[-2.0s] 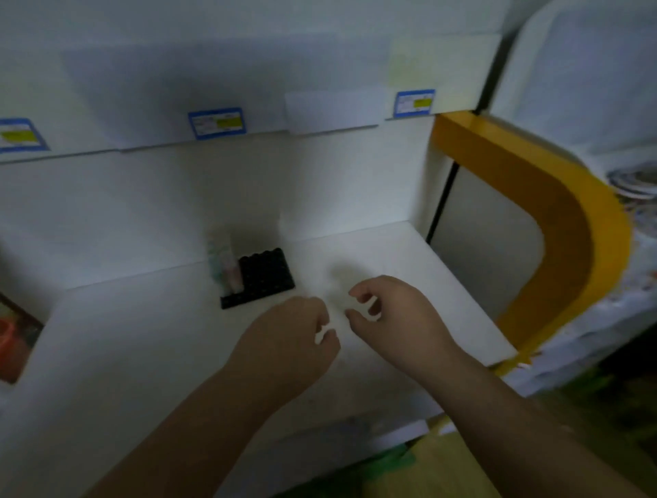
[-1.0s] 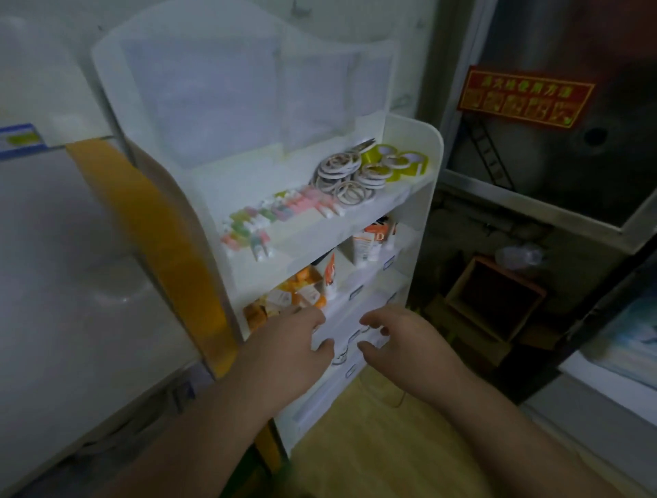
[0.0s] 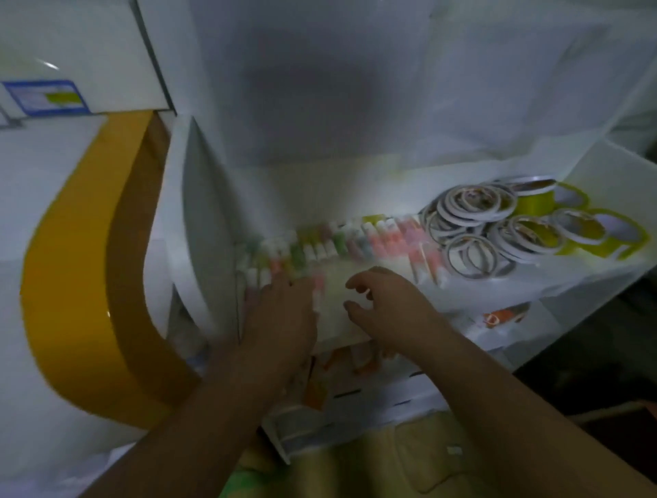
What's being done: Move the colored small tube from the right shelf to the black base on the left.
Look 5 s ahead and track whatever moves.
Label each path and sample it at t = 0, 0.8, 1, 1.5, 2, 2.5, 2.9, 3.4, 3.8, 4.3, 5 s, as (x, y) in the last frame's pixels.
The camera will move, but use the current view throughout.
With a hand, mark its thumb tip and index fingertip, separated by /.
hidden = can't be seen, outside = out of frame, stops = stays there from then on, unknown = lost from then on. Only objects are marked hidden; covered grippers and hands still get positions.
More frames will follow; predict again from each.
blue tube with white cap: (306, 288) (304, 293) (315, 290) (326, 352) outside outside outside outside outside outside outside
pink tube with white cap: (317, 286) (330, 277) (336, 277) (366, 327) outside outside outside outside outside outside outside
left hand: (308, 310)/(315, 285) (315, 309)/(303, 311) (325, 308)/(312, 310) (334, 372)/(329, 352) outside outside outside outside outside outside outside
right hand: (344, 300)/(344, 279) (334, 291)/(343, 293) (339, 290)/(355, 294) (367, 334)/(364, 343) outside outside outside outside outside outside outside

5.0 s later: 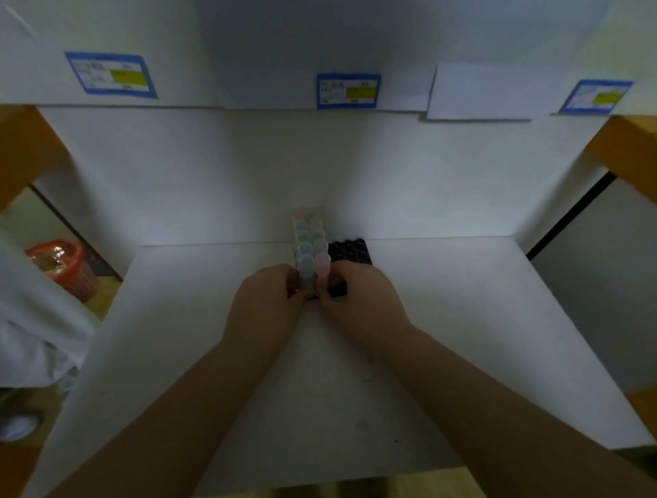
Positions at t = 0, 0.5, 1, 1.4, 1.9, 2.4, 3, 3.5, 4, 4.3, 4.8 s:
blue tube with white cap: (306, 269) (312, 284) stops
left hand: (315, 281)/(302, 289) (316, 287)/(287, 288) (564, 437)/(550, 401) outside outside outside outside outside outside outside outside
right hand: (319, 263)/(329, 291) (349, 306)/(357, 287) (560, 441)/(567, 393) outside outside outside outside outside outside outside outside

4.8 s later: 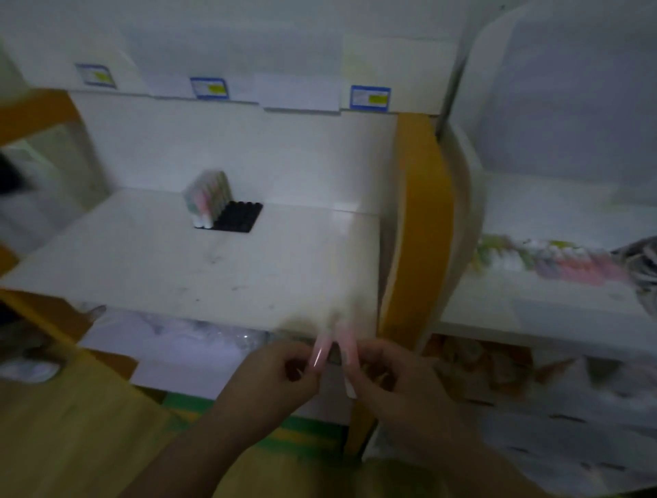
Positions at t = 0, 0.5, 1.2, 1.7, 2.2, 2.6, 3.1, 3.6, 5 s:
pink tube with white cap: (320, 354) (233, 255) (204, 209) (211, 199) (235, 167) (231, 169) (231, 177) (226, 194) hidden
pink tube with white cap: (348, 357) (266, 254) (236, 205) (248, 187) (262, 186) (254, 187) (249, 190) (242, 205) (241, 198)
black tube base: (232, 217) (232, 217) (232, 217) (232, 217) (232, 217) (232, 217) (223, 239) (223, 243) (240, 239)
left hand: (321, 370)/(326, 378) (241, 268)/(238, 232) (206, 207)/(206, 220) (217, 201)/(215, 184) (237, 170)/(236, 157) (232, 169)/(231, 163) (232, 185)/(239, 173) (226, 194)/(228, 191) (234, 199)/(221, 196)
right hand: (346, 357)/(341, 358) (260, 259)/(259, 257) (230, 204)/(232, 201) (241, 184)/(244, 186) (257, 189)/(260, 184) (249, 189)/(253, 189) (240, 190)/(244, 189) (235, 207)/(241, 202) (233, 202)/(240, 201)

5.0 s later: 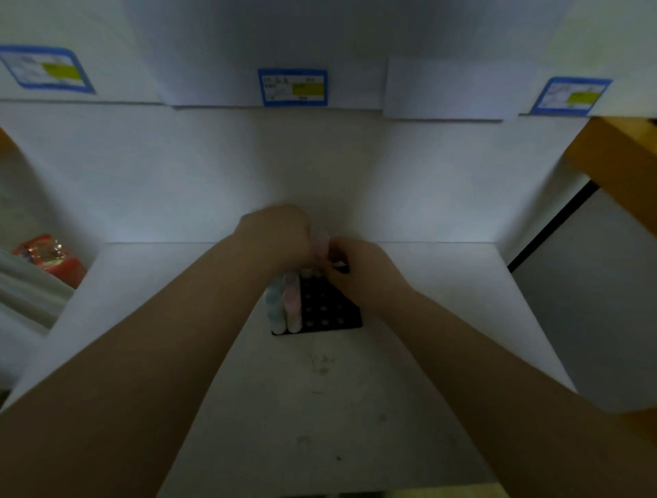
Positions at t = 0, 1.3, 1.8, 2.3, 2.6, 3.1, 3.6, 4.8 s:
left hand: (323, 259)/(299, 255) outside outside outside outside outside outside outside
right hand: (319, 261)/(321, 254) outside outside outside outside outside outside outside

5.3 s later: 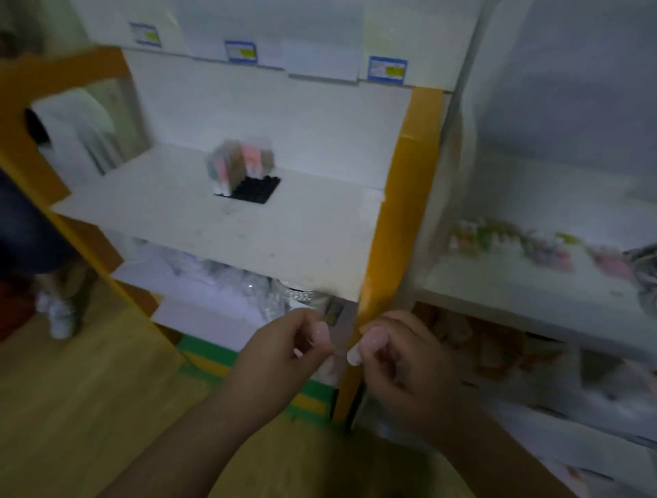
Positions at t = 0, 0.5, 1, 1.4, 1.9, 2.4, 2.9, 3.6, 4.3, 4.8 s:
pink tube with white cap: (368, 346) (292, 246) (266, 171) (259, 161) (254, 159) (253, 159) (256, 159) (253, 166) stops
pink tube with white cap: (322, 338) (251, 255) (238, 150) (245, 163) hidden hidden hidden (245, 165) stops
left hand: (331, 343)/(331, 331) (253, 248)/(252, 242) (233, 146)/(237, 148) (241, 157)/(245, 149) (235, 162)/(233, 155) (236, 152)/(237, 153) (239, 147)/(239, 148) (286, 208)/(305, 195) (437, 395)/(465, 371) (576, 357)/(590, 337)
right hand: (366, 341)/(362, 349) (284, 243)/(290, 254) (264, 167)/(264, 167) (259, 158)/(258, 156) (248, 149)/(254, 154) (245, 150)/(254, 165) (245, 159)/(256, 165) (298, 225)/(314, 211) (456, 450)/(476, 429) (610, 405)/(622, 390)

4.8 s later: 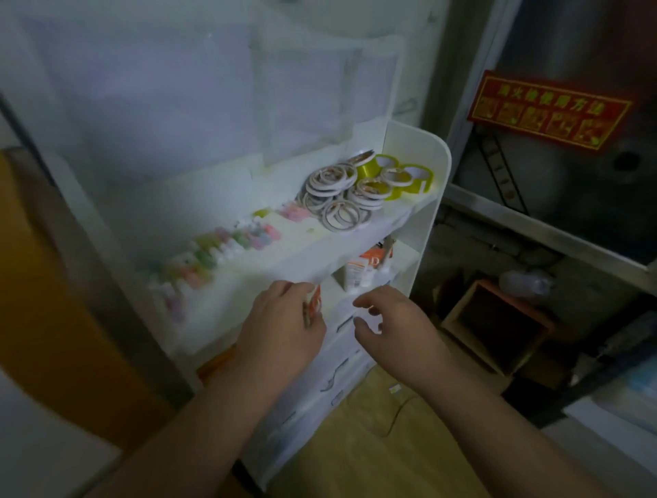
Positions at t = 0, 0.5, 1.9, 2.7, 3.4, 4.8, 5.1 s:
pale pink tube with white cap: (301, 211) (301, 211) (338, 195) (300, 211) outside outside outside
lilac-pink tube with white cap: (291, 214) (291, 214) (284, 199) (279, 251) outside outside outside
left hand: (320, 307)/(315, 284) (298, 247)/(292, 230) (293, 212)/(282, 203) (290, 247)/(290, 252) outside outside outside
right hand: (354, 317)/(351, 300) (322, 231)/(321, 222) (337, 203)/(336, 197) (302, 219)/(299, 210) outside outside outside

